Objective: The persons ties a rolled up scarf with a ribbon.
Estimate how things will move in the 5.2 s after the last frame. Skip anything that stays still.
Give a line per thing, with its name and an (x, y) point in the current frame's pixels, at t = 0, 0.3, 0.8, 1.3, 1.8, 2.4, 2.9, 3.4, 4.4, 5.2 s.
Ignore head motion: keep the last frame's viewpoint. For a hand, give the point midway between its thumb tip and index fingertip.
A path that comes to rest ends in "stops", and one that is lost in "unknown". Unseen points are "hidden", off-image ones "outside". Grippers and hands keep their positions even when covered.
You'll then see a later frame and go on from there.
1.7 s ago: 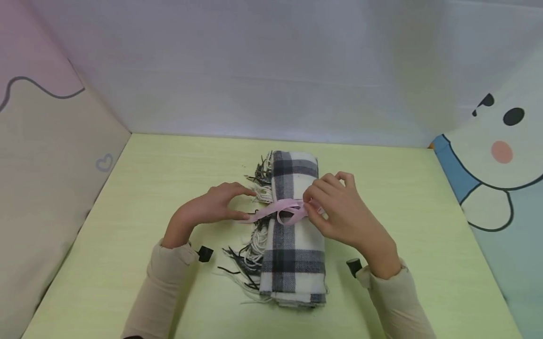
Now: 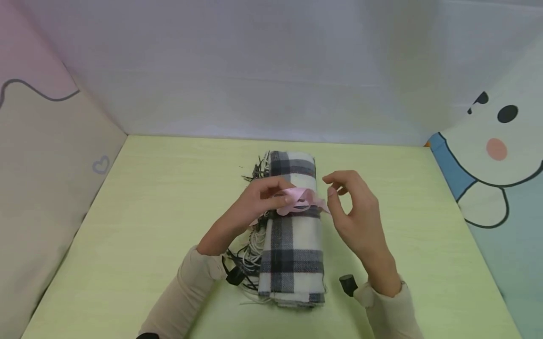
pink satin ribbon: (299, 198) (298, 196) (299, 201) (304, 198) (307, 198) (305, 201) (304, 204) (302, 206) (303, 202) (309, 195)
left hand: (292, 200) (286, 200) (289, 205) (297, 200) (301, 195) (300, 195) (303, 199) (301, 202) (303, 194) (303, 187)
right hand: (327, 185) (309, 195) (301, 201) (313, 200) (326, 198) (327, 200) (315, 199) (310, 207) (304, 222) (328, 221)

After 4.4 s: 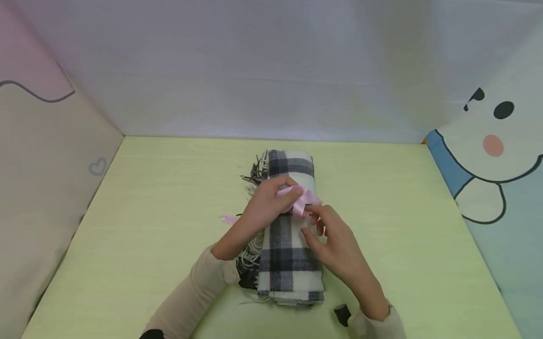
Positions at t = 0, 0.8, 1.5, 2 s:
left hand: (301, 193) (301, 186) (296, 187) (288, 191)
right hand: (302, 220) (327, 220) (335, 228) (345, 225)

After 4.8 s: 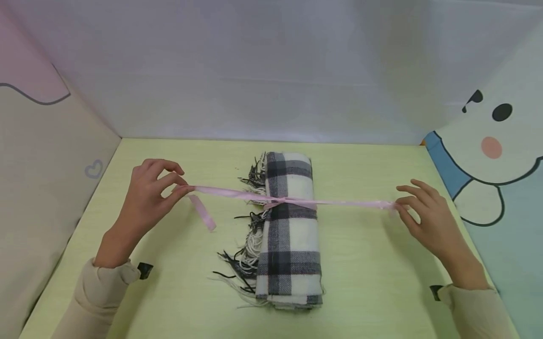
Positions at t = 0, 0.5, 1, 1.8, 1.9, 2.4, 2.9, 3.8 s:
left hand: (185, 190) (179, 192) (150, 191) (139, 200) (139, 202) (136, 197) (149, 175) (211, 176)
right hand: (397, 209) (411, 208) (420, 209) (425, 208) (425, 208) (425, 198) (409, 174) (346, 178)

